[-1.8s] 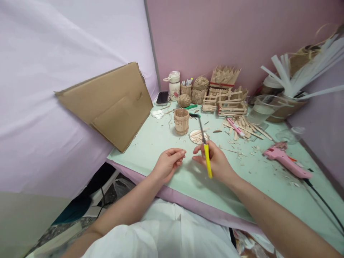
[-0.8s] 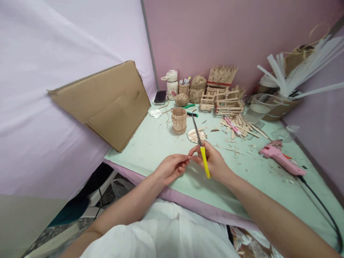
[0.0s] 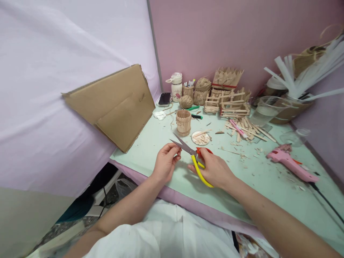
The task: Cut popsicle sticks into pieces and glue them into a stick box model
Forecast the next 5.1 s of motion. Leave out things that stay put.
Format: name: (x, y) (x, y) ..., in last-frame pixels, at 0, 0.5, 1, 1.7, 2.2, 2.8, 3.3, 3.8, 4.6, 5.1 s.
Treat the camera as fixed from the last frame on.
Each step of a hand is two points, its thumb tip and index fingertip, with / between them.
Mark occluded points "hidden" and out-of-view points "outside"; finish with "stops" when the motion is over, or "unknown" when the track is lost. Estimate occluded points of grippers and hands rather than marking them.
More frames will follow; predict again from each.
yellow and red handled scissors: (194, 154) (193, 154) (194, 155) (197, 149) (193, 155) (193, 156) (198, 148) (212, 148) (194, 154) (194, 155)
small popsicle stick piece: (180, 148) (180, 149) (180, 149) (181, 149) (175, 147) (175, 148) (182, 151) (194, 160) (178, 145) (178, 145)
left hand: (179, 147)/(179, 148) (180, 147)/(180, 147) (180, 146)/(180, 147) (180, 147)/(180, 148) (178, 151)/(178, 148) (176, 151)/(178, 149) (182, 150)/(182, 152) (194, 160)/(193, 162) (180, 146)/(179, 146) (180, 147)/(179, 146)
right hand: (193, 165)/(198, 158) (192, 165)/(198, 159) (193, 164)/(198, 160) (195, 159)/(202, 160) (192, 165)/(199, 159) (193, 165)/(199, 162) (194, 160)/(204, 159) (196, 159)/(207, 157) (194, 163)/(201, 158) (194, 162)/(201, 159)

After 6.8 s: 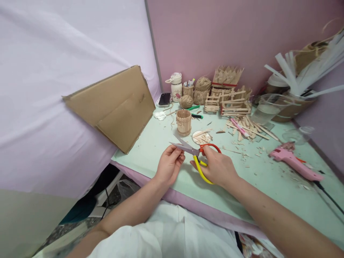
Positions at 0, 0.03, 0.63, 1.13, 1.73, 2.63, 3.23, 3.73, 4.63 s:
yellow and red handled scissors: (196, 153) (196, 153) (196, 153) (195, 155) (198, 148) (193, 153) (192, 154) (192, 153) (205, 143)
small popsicle stick piece: (179, 147) (179, 147) (179, 147) (180, 148) (181, 147) (173, 144) (172, 144) (172, 144) (193, 158)
left hand: (182, 147)/(181, 148) (182, 147)/(181, 148) (182, 147)/(181, 147) (183, 148)/(181, 149) (180, 146)/(179, 146) (175, 146)/(174, 144) (175, 146)/(173, 145) (175, 146)/(173, 145) (192, 157)/(193, 159)

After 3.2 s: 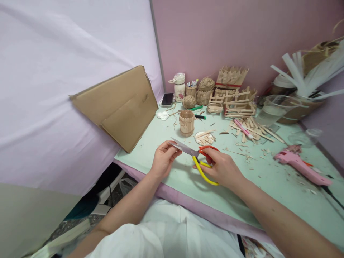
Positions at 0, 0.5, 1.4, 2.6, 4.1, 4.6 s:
yellow and red handled scissors: (195, 154) (195, 154) (208, 144) (196, 152) stops
small popsicle stick piece: (175, 144) (175, 144) (196, 159) (182, 149) (180, 147) (177, 146)
left hand: (178, 146)/(176, 145) (178, 147)/(176, 145) (195, 158)/(196, 160) (183, 147)/(182, 148) (181, 146)/(181, 146) (181, 149)/(179, 147)
right hand: (197, 162)/(199, 155) (197, 163)/(199, 155) (200, 159)/(205, 151) (198, 164)/(201, 154) (198, 164)/(201, 157) (198, 164)/(201, 157)

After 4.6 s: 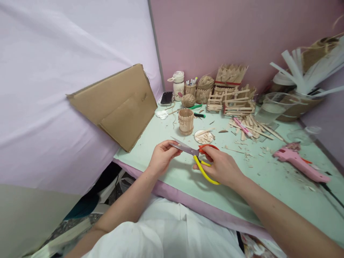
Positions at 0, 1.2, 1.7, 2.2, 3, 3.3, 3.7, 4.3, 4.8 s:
yellow and red handled scissors: (196, 153) (209, 142) (211, 144) (208, 145) (205, 148) (204, 148) (196, 152) stops
small popsicle stick piece: (176, 145) (192, 157) (197, 159) (197, 159) (197, 158) (196, 158) (181, 148) (178, 145) (178, 145)
left hand: (180, 147)/(178, 146) (191, 154)/(190, 155) (197, 157)/(198, 160) (197, 158)/(198, 162) (197, 158)/(198, 160) (197, 158)/(196, 160) (182, 146)/(182, 146) stops

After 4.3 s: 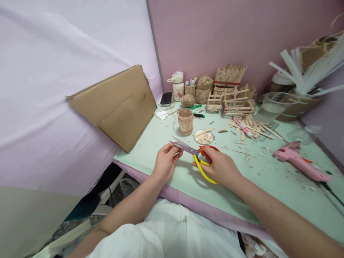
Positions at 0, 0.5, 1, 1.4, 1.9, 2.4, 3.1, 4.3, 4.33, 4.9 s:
yellow and red handled scissors: (196, 153) (195, 154) (195, 154) (197, 152) (197, 153) (197, 153) (197, 153) (211, 143) (211, 143) (208, 143)
small popsicle stick piece: (178, 145) (177, 145) (177, 146) (180, 145) (176, 145) (176, 145) (174, 145) (193, 160) (194, 160) (196, 160)
left hand: (179, 146)/(180, 145) (179, 146)/(179, 145) (179, 146)/(179, 146) (180, 145)/(180, 145) (180, 147)/(179, 145) (180, 147)/(180, 146) (178, 149)/(180, 147) (194, 157)/(194, 159) (195, 158)/(195, 160) (199, 159)/(198, 161)

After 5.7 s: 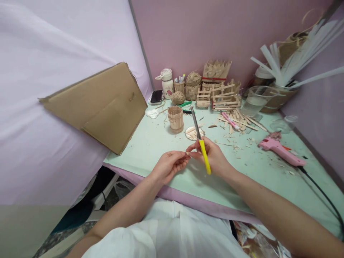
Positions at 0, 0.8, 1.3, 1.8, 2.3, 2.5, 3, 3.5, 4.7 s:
yellow and red handled scissors: (200, 140) (197, 145) (187, 149) (187, 150) (188, 151) (188, 151) (188, 152) (190, 145) (195, 144)
small popsicle stick piece: (188, 153) (188, 155) (167, 143) (165, 143) (165, 144) (164, 144) (165, 144) (171, 146) (183, 151)
left hand: (186, 152)/(189, 156) (189, 155)/(190, 158) (168, 143)/(168, 144) (168, 146)/(168, 144) (169, 147)/(169, 146) (169, 146)/(168, 146) (169, 147)/(169, 147) (171, 145)/(170, 146) (183, 151)/(182, 152)
right hand: (189, 153)/(197, 148) (187, 156)/(192, 151) (188, 158)/(194, 154) (187, 157)/(195, 155) (187, 157)/(195, 155) (188, 157)/(194, 155) (189, 157)/(194, 156) (188, 154)/(200, 154) (190, 153)/(195, 151)

